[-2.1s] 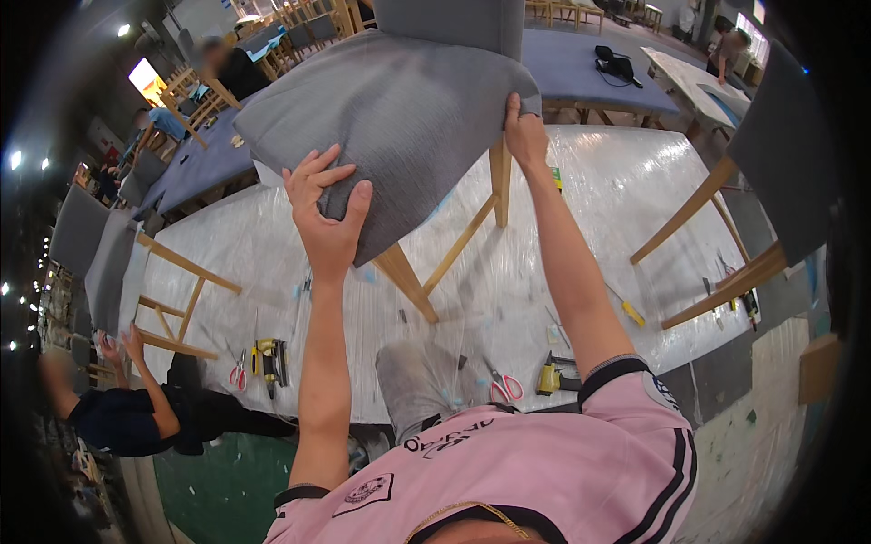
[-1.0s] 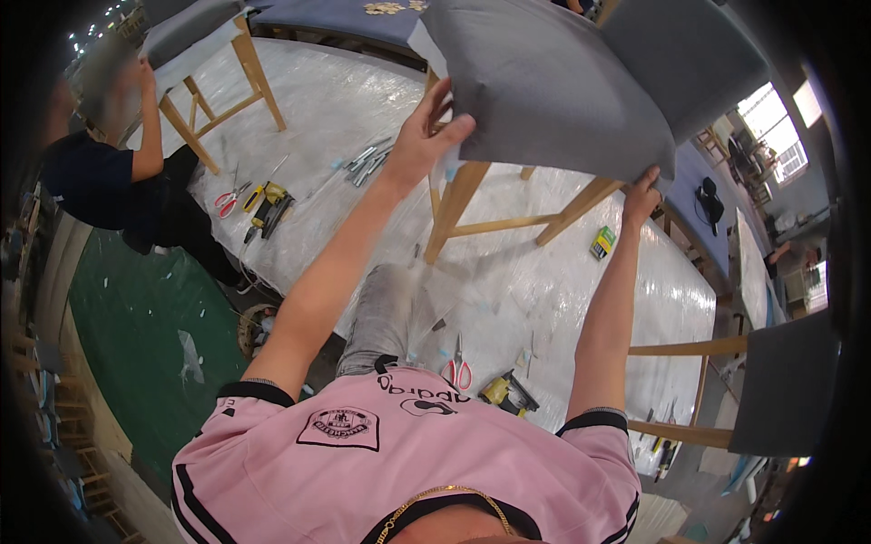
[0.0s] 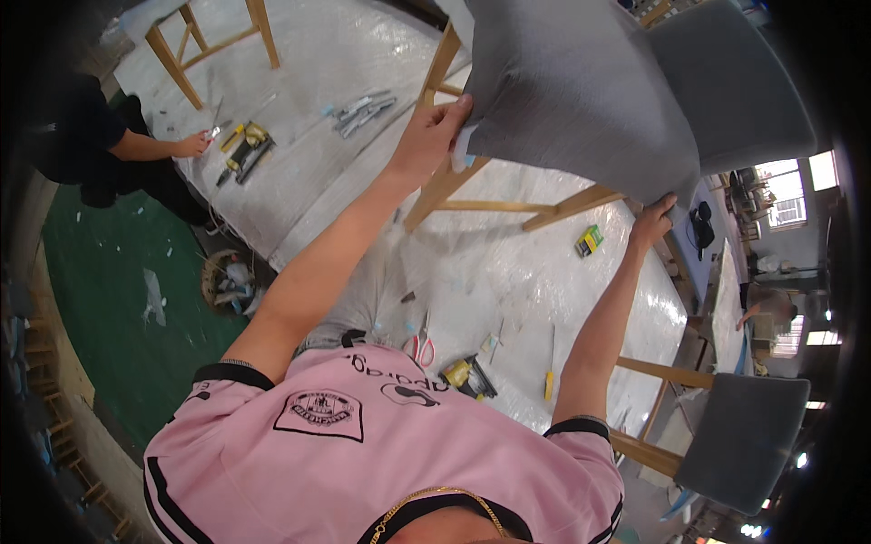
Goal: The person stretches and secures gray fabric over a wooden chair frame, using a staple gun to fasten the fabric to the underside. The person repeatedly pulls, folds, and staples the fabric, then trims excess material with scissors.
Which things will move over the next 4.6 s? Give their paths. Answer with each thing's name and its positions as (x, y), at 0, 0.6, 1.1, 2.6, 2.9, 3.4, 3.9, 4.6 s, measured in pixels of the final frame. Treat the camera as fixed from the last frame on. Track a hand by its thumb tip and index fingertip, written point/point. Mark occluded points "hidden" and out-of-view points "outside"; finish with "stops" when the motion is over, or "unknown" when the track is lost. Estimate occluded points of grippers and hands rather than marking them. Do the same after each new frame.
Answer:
wooden chair with gray fabric cover: (585, 116) (599, 104) (624, 116) (589, 82) (590, 78) (576, 94) (583, 107) (596, 77)
left hand: (468, 99)/(475, 131) (528, 97)/(492, 16) (561, 145)/(620, 72) (644, 185)/(689, 140) (647, 184)/(691, 139) (645, 173)/(687, 130) (645, 168)/(687, 130) (583, 59)/(606, 18)
right hand: (669, 193)/(663, 195) (648, 189)/(650, 184) (651, 199)/(647, 191) (661, 214)/(653, 207) (667, 203)/(651, 182) (651, 182)/(660, 177) (650, 176)/(672, 171) (661, 144)/(672, 137)

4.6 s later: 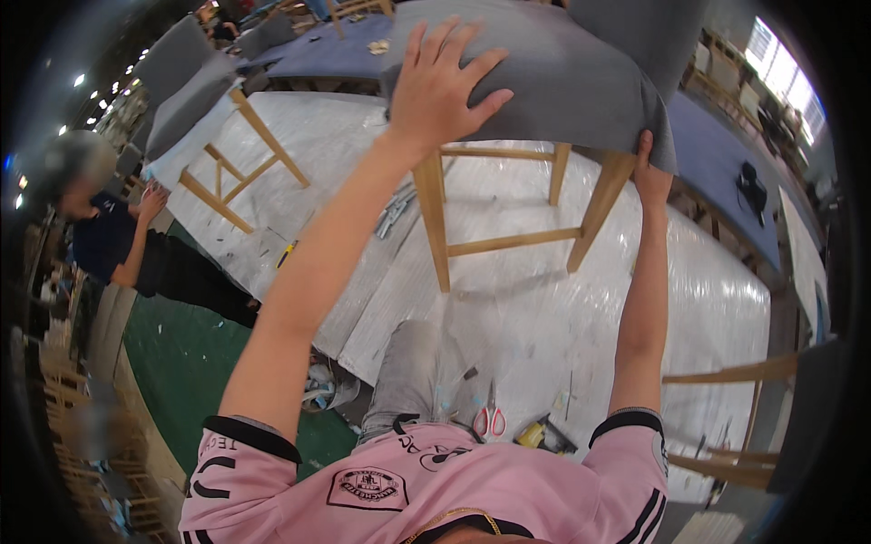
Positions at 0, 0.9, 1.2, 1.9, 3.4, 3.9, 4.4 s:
wooden chair with gray fabric cover: (538, 102) (543, 86) (519, 81) (517, 91) (523, 106) (526, 99) (535, 96)
left hand: (500, 98)/(489, 45) (445, 77)/(395, 44) (411, 71)/(367, 35) (513, 14)/(501, 20) (576, 48)/(548, 32) (401, 54)/(375, 55) (395, 57)/(409, 66)
right hand: (645, 130)/(655, 115) (648, 95)/(658, 87) (636, 95)/(649, 87) (637, 108)/(651, 103) (650, 143)/(663, 135) (647, 118)/(660, 108) (646, 109)/(661, 94)

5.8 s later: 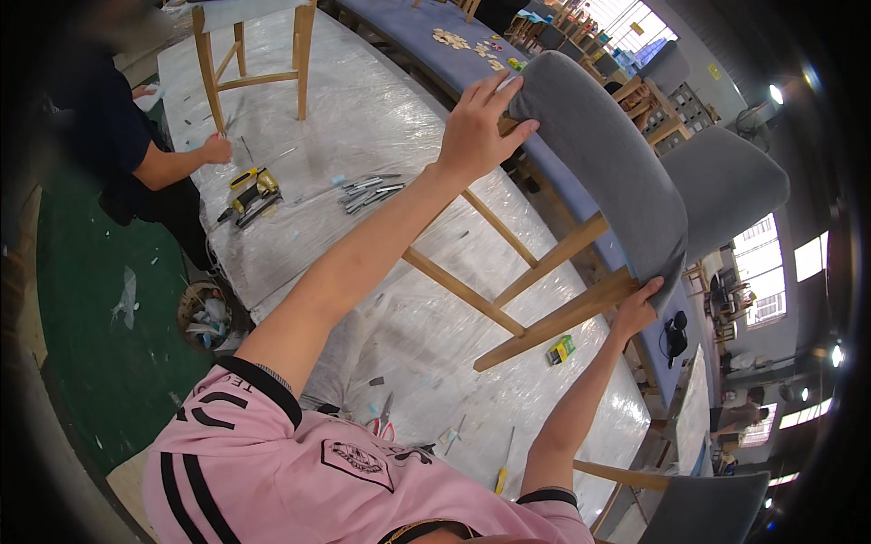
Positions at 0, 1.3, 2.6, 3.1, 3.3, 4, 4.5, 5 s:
wooden chair with gray fabric cover: (592, 190) (589, 203) (603, 209) (602, 218) (609, 216) (602, 217) (579, 209) (571, 190)
yellow and black staple gun: (422, 450) (422, 450) (422, 450) (422, 450) (422, 450) (422, 450) (422, 450) (502, 443)
left hand: (533, 126)/(518, 81) (492, 116)/(492, 105) (622, 206)/(665, 172) (605, 199)/(669, 177) (602, 204)/(671, 190) (593, 209)/(660, 206) (596, 211)/(654, 207) (601, 216)/(655, 211)
right hand: (659, 276)/(666, 275) (651, 313)/(653, 314) (651, 276)/(658, 269) (648, 276)/(654, 270) (650, 280)/(661, 270) (474, 408)/(466, 402) (418, 462)/(404, 459) (506, 442)/(509, 435)

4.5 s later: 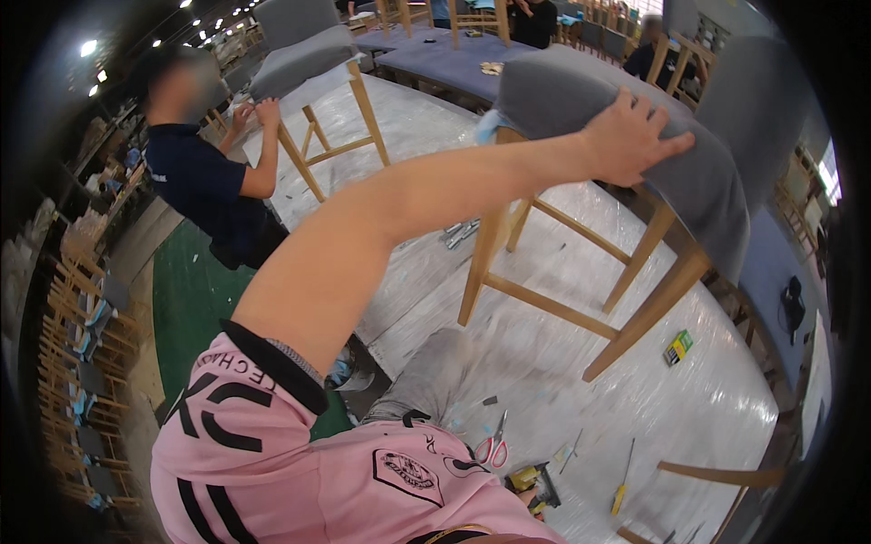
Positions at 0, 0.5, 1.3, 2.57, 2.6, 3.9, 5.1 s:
wooden chair with gray fabric cover: (626, 177) (611, 161) (636, 189) (614, 232) (607, 235) (585, 183) (624, 184)
yellow and black staple gun: (532, 483) (613, 454) (618, 279) (540, 478) (537, 478) (540, 468) (540, 468)
left hand: (644, 174)/(691, 145) (649, 176)/(693, 148) (631, 176)/(692, 153) (612, 275)/(657, 269) (610, 288)/(653, 280) (551, 99)/(559, 91) (554, 80)/(563, 109)
right hand: (536, 487)/(522, 485) (620, 454)/(624, 446) (594, 261)/(611, 243) (548, 473)/(546, 466) (546, 475)/(544, 466) (777, 226)/(823, 236) (731, 256)/(743, 235)

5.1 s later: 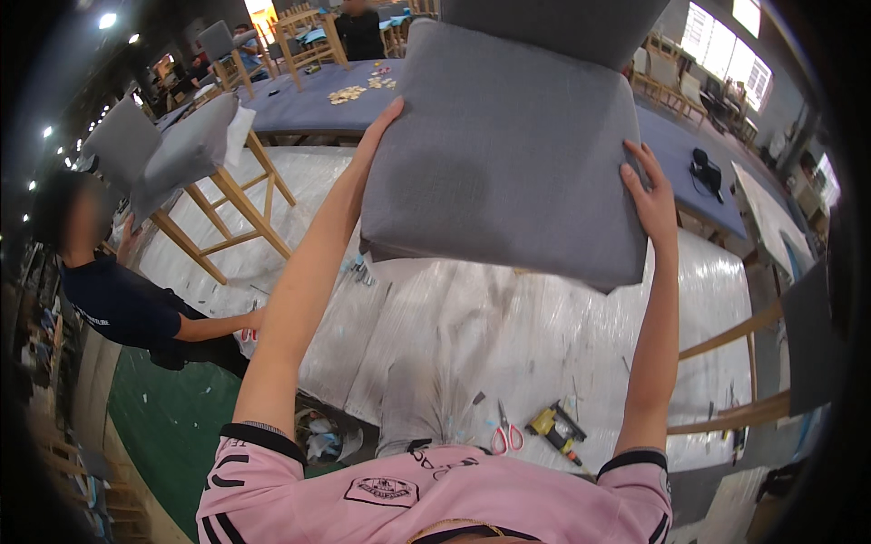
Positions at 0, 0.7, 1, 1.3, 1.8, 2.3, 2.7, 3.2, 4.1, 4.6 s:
wooden chair with gray fabric cover: (504, 156) (595, 221) (601, 227) (593, 214) (599, 214) (601, 280) (562, 266) (565, 222) (496, 183) (524, 178)
left hand: (407, 91)/(421, 112) (589, 117)/(580, 132) (596, 161)/(562, 140) (465, 85)/(441, 20) (498, 171)/(489, 139) (520, 219)/(506, 197) (451, 204)/(439, 188) (453, 202)/(443, 186) (431, 228)/(421, 208) (447, 250)/(450, 258)
right hand: (628, 169)/(631, 146) (501, 259)/(502, 255) (535, 276)/(543, 262) (591, 279)/(609, 255) (656, 285)/(656, 281) (662, 318)/(661, 313) (582, 375)/(587, 370) (557, 348)/(573, 334) (595, 237)/(601, 226) (601, 229)/(602, 220)

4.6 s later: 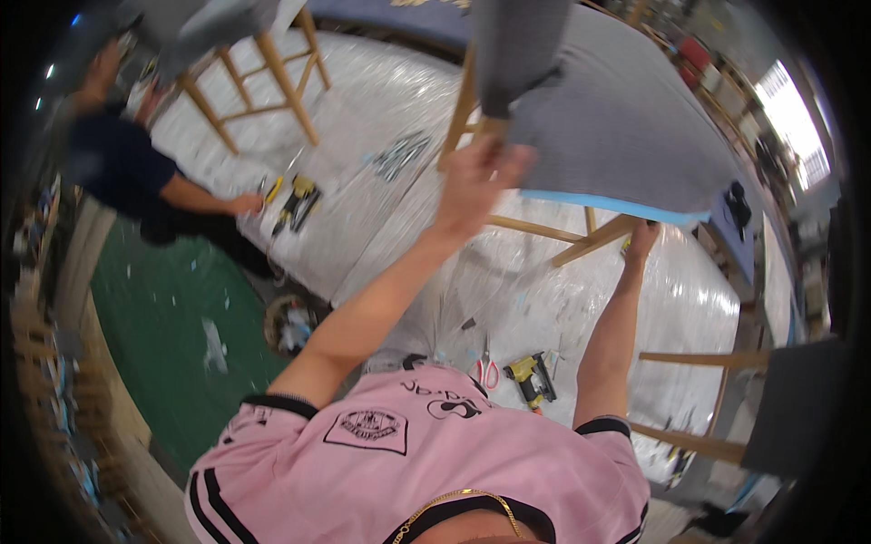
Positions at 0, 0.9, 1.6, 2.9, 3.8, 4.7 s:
wooden chair with gray fabric cover: (585, 129) (592, 149) (609, 126) (546, 103) (584, 106) (586, 122)
left hand: (520, 155)/(514, 166) (505, 151)/(493, 145) (486, 137)/(470, 156) (468, 156)/(454, 175) (520, 153)/(503, 160) (501, 151)/(497, 155)
right hand: (641, 207)/(643, 200) (740, 161)/(746, 148) (567, 65)/(578, 46) (685, 185)/(685, 182) (682, 120)/(683, 101) (572, 175)/(549, 178)

